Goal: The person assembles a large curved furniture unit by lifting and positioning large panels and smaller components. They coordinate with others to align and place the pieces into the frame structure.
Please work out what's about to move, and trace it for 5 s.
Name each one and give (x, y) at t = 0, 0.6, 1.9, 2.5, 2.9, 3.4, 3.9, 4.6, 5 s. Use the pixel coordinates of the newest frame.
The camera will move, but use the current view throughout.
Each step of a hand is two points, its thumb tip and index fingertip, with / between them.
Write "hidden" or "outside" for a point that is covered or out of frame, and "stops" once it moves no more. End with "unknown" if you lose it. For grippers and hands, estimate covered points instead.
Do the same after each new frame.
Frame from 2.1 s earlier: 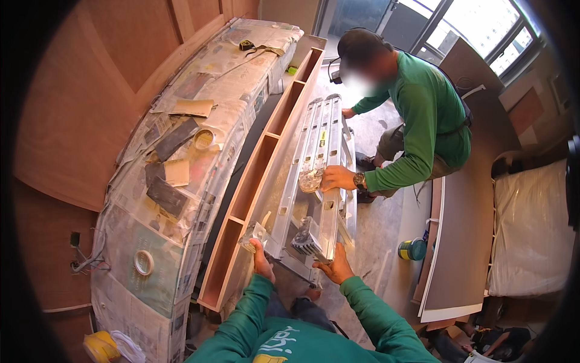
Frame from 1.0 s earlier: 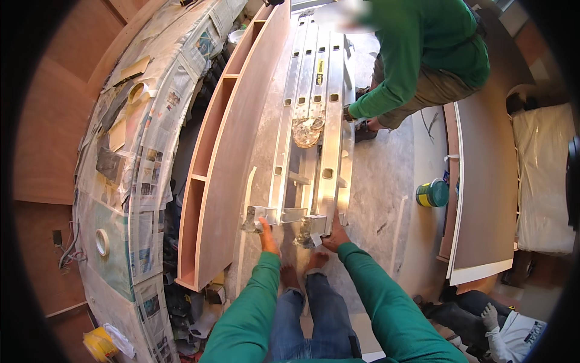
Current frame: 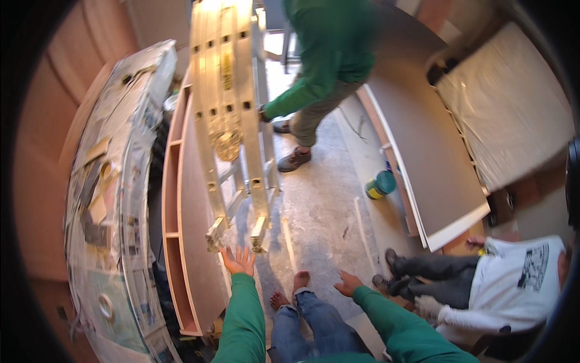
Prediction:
left hand: (221, 250)/(230, 247) (305, 277)/(299, 269) (525, 219)/(525, 235) (353, 229)/(341, 225) (422, 204)/(404, 202) (424, 191)/(422, 187) (461, 190)/(456, 180) (436, 210)/(433, 208) (413, 192)/(413, 192)
right hand: (334, 286)/(340, 272) (383, 353)/(383, 354) (429, 310)/(429, 310) (448, 279)/(446, 280) (449, 265)/(446, 268) (446, 285)/(439, 293) (439, 278)/(428, 280) (493, 262)/(489, 252) (454, 287)/(445, 288)

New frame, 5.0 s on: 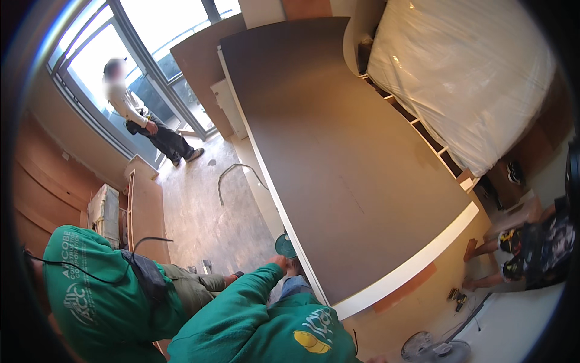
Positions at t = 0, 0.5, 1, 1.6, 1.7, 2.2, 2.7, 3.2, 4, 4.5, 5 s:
left hand: (289, 267)/(294, 266) (293, 230)/(291, 227) (238, 248)/(242, 244) (219, 222)/(216, 225) (207, 225)/(205, 227) (189, 204)/(190, 208) (186, 185)/(186, 191) (194, 156)/(193, 161) (222, 92)/(221, 85) (231, 93)/(231, 88) (232, 91)/(233, 88)
right hand: (396, 349)/(387, 349) (360, 331)/(352, 334) (369, 291)/(363, 296) (340, 252)/(342, 260) (323, 234)/(325, 243) (280, 190)/(284, 197) (268, 147)/(271, 153) (279, 173)/(282, 180) (252, 118)/(255, 123) (240, 135)/(241, 141) (259, 115)/(259, 120)

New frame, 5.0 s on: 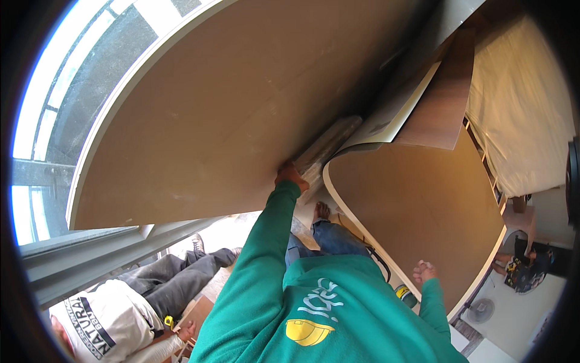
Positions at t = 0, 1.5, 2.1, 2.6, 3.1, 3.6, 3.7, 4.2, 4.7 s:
left hand: (303, 182)/(290, 163) (276, 206)/(268, 182) (266, 201)/(261, 182) (376, 259)/(377, 257) (398, 297)/(401, 285) (429, 312)/(428, 310) (435, 317)/(435, 315) (437, 326)/(441, 323) (452, 316)/(455, 312)
right hand: (421, 262)/(418, 265) (380, 294)/(379, 295) (349, 321)/(343, 323) (350, 347)/(343, 345) (317, 354)/(311, 351) (321, 356)/(317, 352) (325, 355)/(320, 351) outside (442, 333)/(438, 332)

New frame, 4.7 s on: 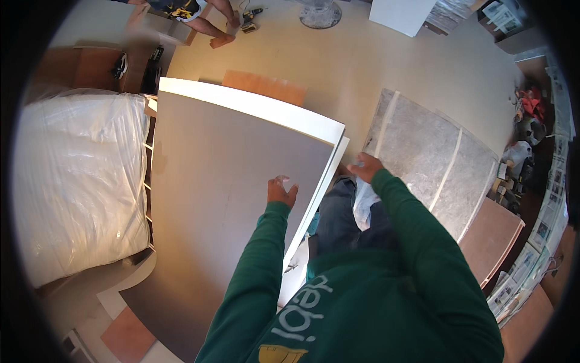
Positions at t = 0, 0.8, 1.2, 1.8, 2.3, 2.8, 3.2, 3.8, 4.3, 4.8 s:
large taupe laminate sheet: (217, 213) (208, 225) (174, 265) (178, 266) (169, 281) (162, 281) (164, 279) (173, 265) (165, 274) (168, 274)
white laminate sheet with dark brown back: (254, 105) (254, 105) (253, 144) (237, 141) (219, 194) (211, 202) (217, 199) (219, 190) (182, 137) (178, 141)
short black laminate sheet with grey back: hidden hidden hidden (289, 104) (289, 104) (289, 104) (289, 104) (270, 114) (239, 154) (237, 173)
grey-brown laminate sheet with pale green back: hidden hidden hidden (228, 88) (228, 88) (228, 88) (228, 88) (228, 88) (228, 88) (255, 117)
left hand: (295, 188)/(286, 180) (292, 148)/(270, 154) (237, 203)/(236, 203) (236, 210)/(230, 207) (226, 214)/(234, 217) (206, 222)/(211, 234) (215, 212)/(215, 220) (227, 198)/(227, 209) (221, 195)/(217, 219) (225, 211)/(222, 221)
right hand: (350, 168)/(357, 157) (315, 177)/(313, 168) (339, 132)/(341, 117) (311, 173)/(313, 169) (263, 241)/(260, 235) (252, 270)/(253, 264) (308, 138)/(315, 126) (315, 152)/(311, 144) (259, 234)/(256, 218) (334, 127)/(342, 115)

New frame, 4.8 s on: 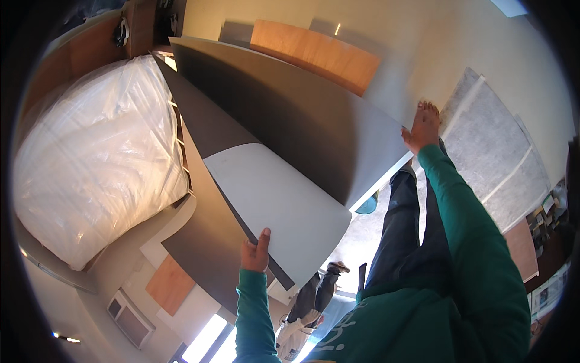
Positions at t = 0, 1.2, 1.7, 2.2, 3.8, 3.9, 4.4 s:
large taupe laminate sheet: (208, 236) (211, 225) (207, 234) (202, 244) (187, 262) (190, 253) (191, 243)
short black laminate sheet with grey back: (281, 204) (224, 180) hidden hidden hidden hidden (210, 222)
grey-brown laminate sheet with pale green back: (304, 118) (270, 191) (237, 200) (216, 213) (201, 225) (212, 211) (248, 209)
pale cream laminate sheet with brown back: hidden (306, 117) (273, 188) (271, 195) (246, 212) (257, 203) (291, 136)
left hand: (267, 233)/(265, 239) (271, 232)/(270, 235) (259, 237)/(258, 234) (239, 249)/(235, 243) (248, 259)/(243, 260) (252, 246)/(242, 253) (253, 239)/(249, 238)
right hand: (407, 130)/(419, 116) (397, 133)/(415, 115) (308, 259)/(302, 236) (279, 281)/(273, 259) (511, 195)/(509, 197) (510, 205)/(508, 206) (511, 211)/(510, 209)

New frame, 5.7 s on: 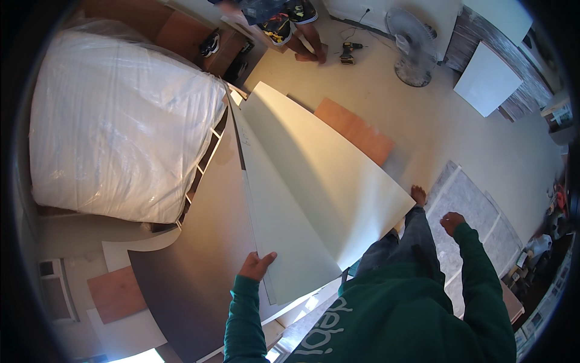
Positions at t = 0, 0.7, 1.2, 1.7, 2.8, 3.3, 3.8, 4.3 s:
large taupe laminate sheet: (213, 245) (217, 235) (218, 238) (219, 235) (224, 221) (224, 230) stops
short black laminate sheet with grey back: (254, 222) (264, 211) (266, 210) (295, 226) (292, 227) (295, 230) (262, 217) (264, 214)
grey-brown laminate sheet with pale green back: (285, 227) (296, 219) (301, 223) (339, 172) (343, 165) (310, 167) (287, 211) (288, 208)
left hand: (273, 255)/(264, 261) (278, 239)/(268, 251) (278, 235)/(271, 251) (278, 236)/(271, 248) (275, 250)/(265, 264) (279, 248)/(269, 265) (276, 249)/(274, 264) (278, 247)/(274, 263)
right hand: (441, 221)/(445, 221) (454, 236)/(455, 239) (457, 233)/(457, 236) (457, 237)/(457, 240) (412, 198)/(421, 185) (359, 249)/(366, 247) (308, 291)/(312, 290) (312, 288)/(311, 285)

